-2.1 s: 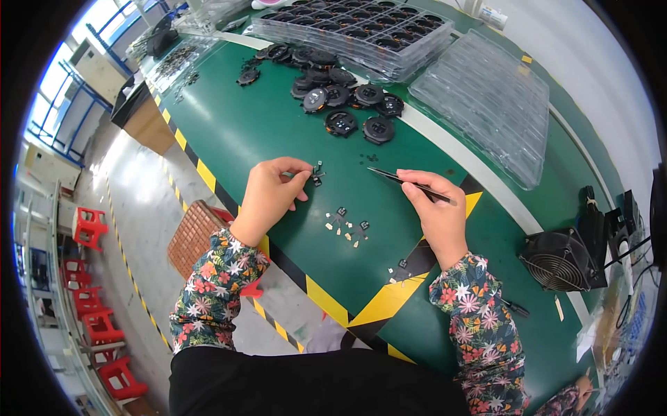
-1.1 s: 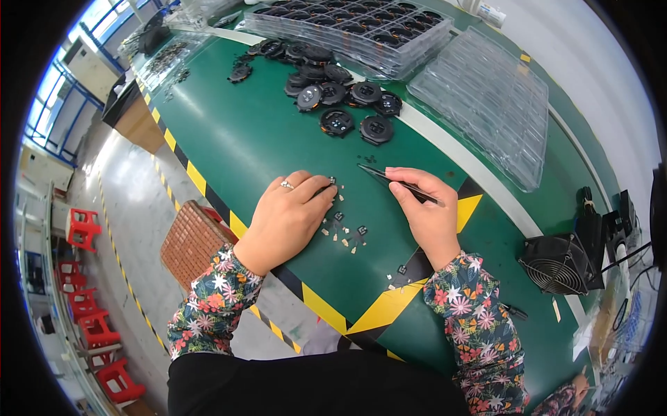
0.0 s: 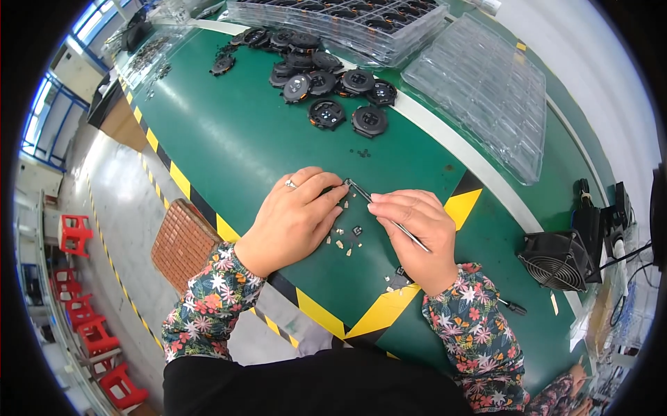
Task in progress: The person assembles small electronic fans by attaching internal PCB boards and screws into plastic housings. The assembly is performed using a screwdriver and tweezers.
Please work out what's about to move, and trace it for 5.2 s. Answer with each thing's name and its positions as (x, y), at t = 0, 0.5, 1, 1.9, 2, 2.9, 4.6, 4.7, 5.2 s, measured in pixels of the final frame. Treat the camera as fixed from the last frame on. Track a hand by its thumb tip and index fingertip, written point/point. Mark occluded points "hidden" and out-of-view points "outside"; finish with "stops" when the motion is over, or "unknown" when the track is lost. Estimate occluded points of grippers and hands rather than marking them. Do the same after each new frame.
metal tweezers: (390, 216) hidden hidden (397, 210) (390, 216) (398, 214) (403, 209) stops
left hand: (340, 210)/(349, 191) (341, 213)/(349, 192) (340, 213)/(350, 190) (334, 205)/(350, 190) (335, 207)/(348, 191) (334, 204)/(350, 192) (332, 202)/(346, 191) (332, 202)/(346, 191) (324, 200)/(345, 189)

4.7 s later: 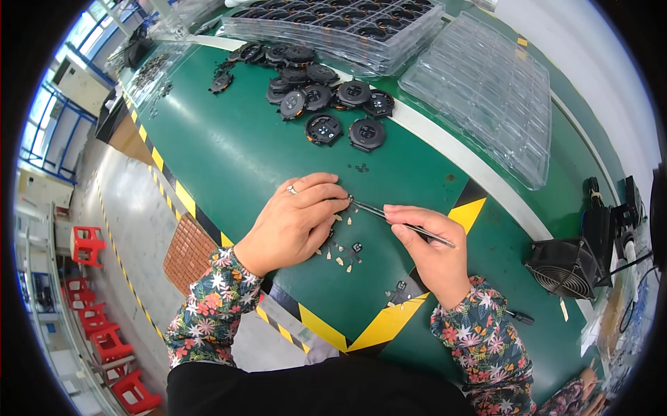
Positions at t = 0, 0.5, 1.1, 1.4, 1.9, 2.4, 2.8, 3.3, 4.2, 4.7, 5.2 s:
metal tweezers: (402, 223) (403, 218) (401, 221) (403, 222) (400, 226) (406, 213) (443, 293) (495, 354) (511, 352) (424, 335) hidden
black-handled screwdriver: (515, 314) (515, 314) (515, 314) (515, 314) (515, 314) (515, 314) (515, 314) (518, 314) (466, 164) (485, 172) (485, 172)
left hand: (333, 217)/(346, 206) (325, 216)/(345, 204) (329, 218)/(350, 207) (329, 220)/(351, 208) (330, 218)/(350, 209) (328, 215)/(346, 205) (323, 203)/(330, 189) (472, 309)/(492, 299) (447, 154)/(451, 151) (370, 285)/(382, 278) (365, 151)/(370, 130)
right hand: (400, 229)/(393, 217) (402, 224)/(395, 210) (397, 228)/(389, 215) (400, 227)/(392, 217) (395, 232)/(389, 222) (405, 216)/(398, 204) (435, 298)/(436, 288) (487, 367)/(491, 367) (506, 352)/(513, 350) (426, 344)/(421, 342) unknown

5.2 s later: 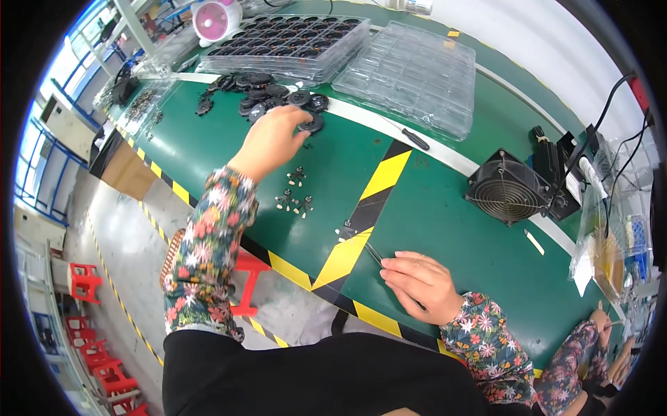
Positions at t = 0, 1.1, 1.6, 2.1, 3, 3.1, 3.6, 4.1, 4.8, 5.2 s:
metal tweezers: hidden (384, 269) (378, 267) (371, 265) (489, 251) (506, 253) (493, 253) stops
small black flex circuit board: (346, 230) (346, 230) (346, 230) (347, 230) (463, 208) (483, 214) (471, 224) (466, 224) (459, 227) (460, 225)
round black plastic housing: (311, 124) (321, 257) (325, 262) (325, 262) (406, 216) (432, 223) (443, 239) (447, 236) stops
left hand: (311, 135)/(313, 120) (327, 251)/(331, 245) (327, 259)/(329, 254) (327, 259)/(328, 255) (405, 203)/(408, 208) (434, 218)/(435, 217) (444, 243)/(447, 233) (443, 246)/(449, 233) (439, 245)/(451, 232) (444, 241)/(449, 240)

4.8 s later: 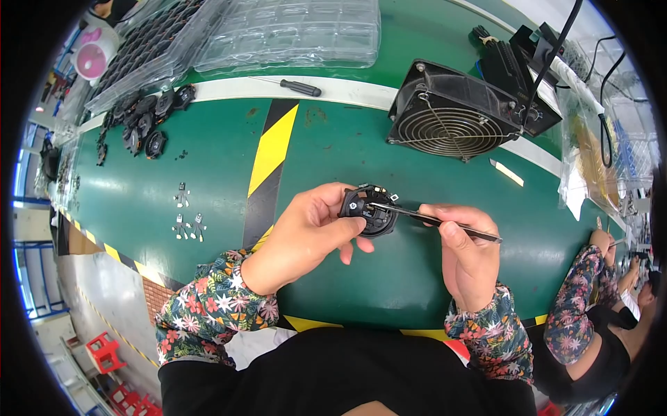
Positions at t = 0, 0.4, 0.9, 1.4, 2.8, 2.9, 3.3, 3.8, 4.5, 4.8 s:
left hand: (364, 224)/(380, 198) (367, 218)/(377, 211) (368, 214)/(374, 211) (366, 213)/(372, 209) (373, 210)/(380, 206) (373, 210)/(380, 206) (372, 211)/(383, 203) (372, 218)/(382, 203) (367, 219)/(379, 204) (366, 220)/(377, 203)
right hand: (449, 228)/(440, 210) (446, 229)/(440, 213) (441, 232)/(437, 216) (439, 236)/(436, 221) (436, 240)/(435, 226) (436, 240)/(435, 226) (437, 240)/(437, 224) (438, 240)/(438, 227) (444, 237)/(444, 223) (439, 237)/(438, 225)

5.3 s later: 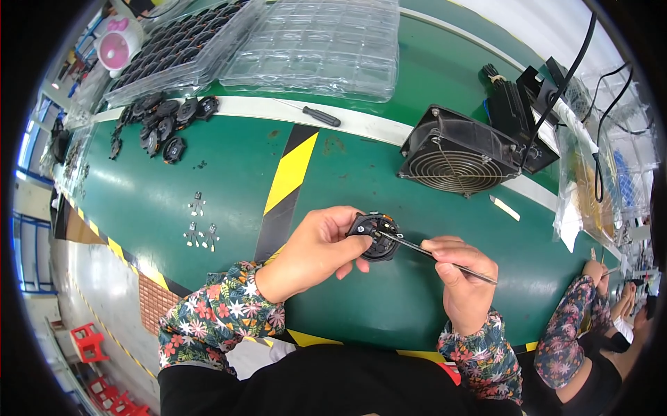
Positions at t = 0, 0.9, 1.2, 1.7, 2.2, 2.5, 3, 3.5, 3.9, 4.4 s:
metal tweezers: (439, 257) (438, 258) (437, 258) (456, 274) (426, 276) (421, 276) (421, 271) (424, 291) (443, 258) (436, 259)
small black flex circuit board: (379, 228) (382, 226) (381, 226) (382, 229) (398, 263) (392, 268) (396, 265) hidden hidden hidden
round black plastic housing: (373, 236) (380, 235) (380, 234) (379, 238) (393, 269) (387, 274) (389, 271) (379, 278) (419, 233) (409, 235)
left hand: (376, 241)/(384, 232) (378, 238)/(387, 234) (380, 237)/(384, 237) (378, 241)/(385, 236) (387, 275)/(393, 264) (392, 279)/(392, 271) (385, 280)/(394, 270) (380, 274)/(404, 262) (389, 274)/(396, 234) (307, 278)/(309, 259)
right hand: (438, 268)/(438, 256) (438, 269)/(439, 256) (438, 269)/(439, 257) (468, 286)/(458, 277) (404, 274)/(414, 265) (402, 279)/(416, 277) (405, 278)/(417, 270) (403, 295)/(389, 277) (431, 253)/(427, 235) (416, 256)/(419, 237)

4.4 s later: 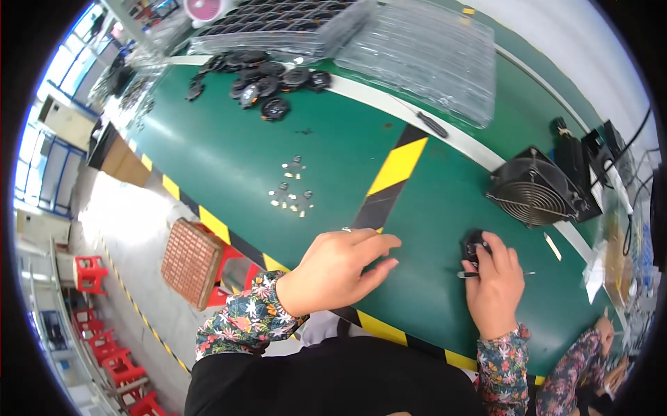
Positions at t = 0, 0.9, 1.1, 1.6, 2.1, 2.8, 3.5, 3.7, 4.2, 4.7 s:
metal tweezers: (495, 274) (363, 267) (361, 264) (358, 264) (361, 265) (365, 263) (355, 260) (354, 259) (365, 262) (468, 276)
small black flex circuit board: (303, 202) (329, 218) (332, 221) (331, 221) (328, 218) (326, 220) (327, 222) (326, 221) (337, 226) (419, 243)
left hand: (390, 263)/(401, 245) (318, 235)/(325, 220) (320, 235)/(329, 221) (318, 235)/(327, 221) (317, 232)/(324, 220) (317, 232)/(323, 223) (316, 233)/(322, 223) (317, 232)/(323, 223) (285, 189)/(289, 175) (276, 109)/(288, 95)
right hand: (478, 267)/(486, 251) (376, 282)/(360, 270) (373, 275)/(353, 262) (369, 275)/(351, 261) (374, 277)/(353, 265) (380, 277)/(359, 265) (369, 272)/(349, 262) (367, 276)/(351, 260) (380, 281)/(361, 270) (464, 283)/(471, 270)

